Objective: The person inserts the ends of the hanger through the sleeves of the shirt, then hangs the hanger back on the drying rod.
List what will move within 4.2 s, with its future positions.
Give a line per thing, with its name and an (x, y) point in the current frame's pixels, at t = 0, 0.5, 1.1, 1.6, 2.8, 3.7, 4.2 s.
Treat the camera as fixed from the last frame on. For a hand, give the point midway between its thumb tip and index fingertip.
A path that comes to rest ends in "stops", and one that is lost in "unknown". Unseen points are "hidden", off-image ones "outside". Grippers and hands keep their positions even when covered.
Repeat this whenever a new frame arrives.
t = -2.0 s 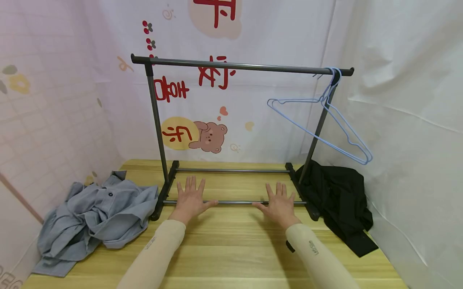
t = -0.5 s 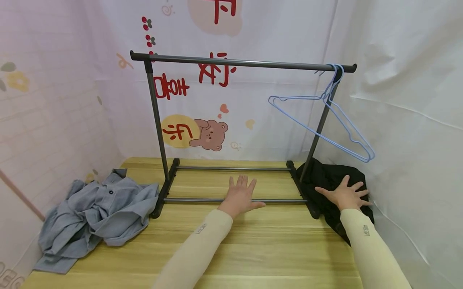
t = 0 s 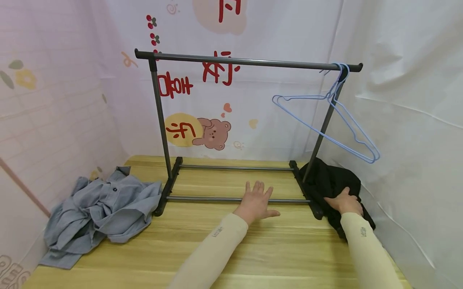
black shirt: (335, 189) (327, 188) (294, 192) (264, 185) (224, 196) (232, 201) (229, 197)
left hand: (277, 202) (278, 203) (281, 198) (263, 174) unknown
right hand: (340, 193) (346, 192) (303, 194) (271, 175) (251, 188) (257, 184) (253, 194)

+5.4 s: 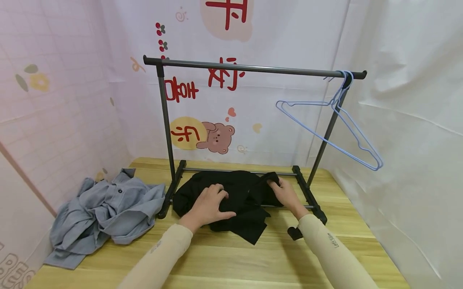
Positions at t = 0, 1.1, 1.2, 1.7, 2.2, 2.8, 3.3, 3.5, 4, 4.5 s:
black shirt: (239, 199) (240, 208) (239, 212) (238, 211) stops
left hand: (231, 210) (212, 188) (211, 193) (221, 204) (217, 191) (215, 197) (213, 203) stops

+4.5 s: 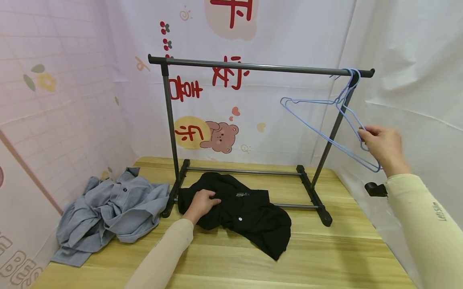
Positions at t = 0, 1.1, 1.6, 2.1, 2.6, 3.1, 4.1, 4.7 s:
blue wire hanger: (338, 124) (372, 130) (361, 159) (343, 197) (318, 209) (299, 214) (259, 196) (255, 196)
left hand: (219, 201) (215, 201) (215, 202) (215, 201) (215, 201) (219, 195) (234, 190) (252, 185)
right hand: (363, 129) (395, 145) (385, 185) (363, 212) (338, 222) (320, 218) (283, 188) (265, 186)

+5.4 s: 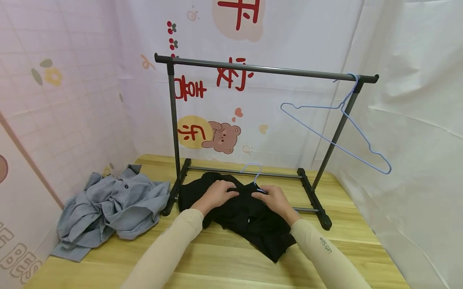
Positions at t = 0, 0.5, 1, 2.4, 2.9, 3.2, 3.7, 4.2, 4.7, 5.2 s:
black shirt: (240, 214) (241, 209) (246, 204) (246, 205) (246, 203) (238, 201) (239, 203) (237, 200) (238, 197) (238, 190)
blue wire hanger: (257, 200) (263, 194) (280, 187) (285, 192) (287, 193) (284, 192) (282, 194) (283, 191) (293, 188) (296, 189)
left hand: (239, 194) (213, 189) (208, 184) unknown
right hand: (256, 198) (268, 192) (287, 183) (291, 188) (292, 188) (290, 187) (287, 189) (290, 186) (297, 183) (297, 182)

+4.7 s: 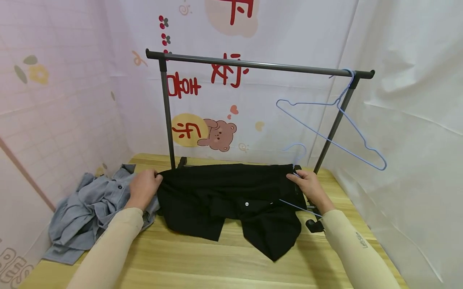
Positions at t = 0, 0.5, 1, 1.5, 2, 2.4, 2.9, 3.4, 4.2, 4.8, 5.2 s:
black shirt: (234, 196) (234, 189) (230, 197) (230, 198) (228, 199) (227, 200) (231, 205) (228, 205) (225, 203) stops
blue wire hanger: (290, 185) (293, 186) (284, 191) (280, 192) (275, 192) (273, 192) (258, 192) (241, 192) (231, 188) stops
left hand: (156, 180) (147, 136) (138, 169) (208, 160) (230, 178) (220, 182) (241, 179) (224, 184) (212, 181) (218, 177) (215, 175)
right hand: (294, 180) (294, 180) (287, 184) (283, 187) (276, 186) (272, 184) (256, 182) (255, 189) (275, 185) (277, 180) (276, 187)

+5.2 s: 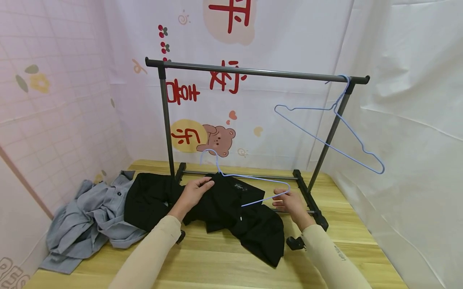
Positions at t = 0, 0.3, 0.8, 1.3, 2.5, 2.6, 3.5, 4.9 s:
blue wire hanger: (228, 192) (228, 190) (228, 189) (225, 188) (228, 186) (225, 186) (251, 186) (245, 190)
left hand: (213, 181) (214, 181) (214, 178) (211, 178) (225, 178) (222, 178) (209, 185) (221, 180)
right hand: (276, 192) (262, 194) (261, 201) (274, 194) (262, 178) (271, 175) (270, 187) (265, 187)

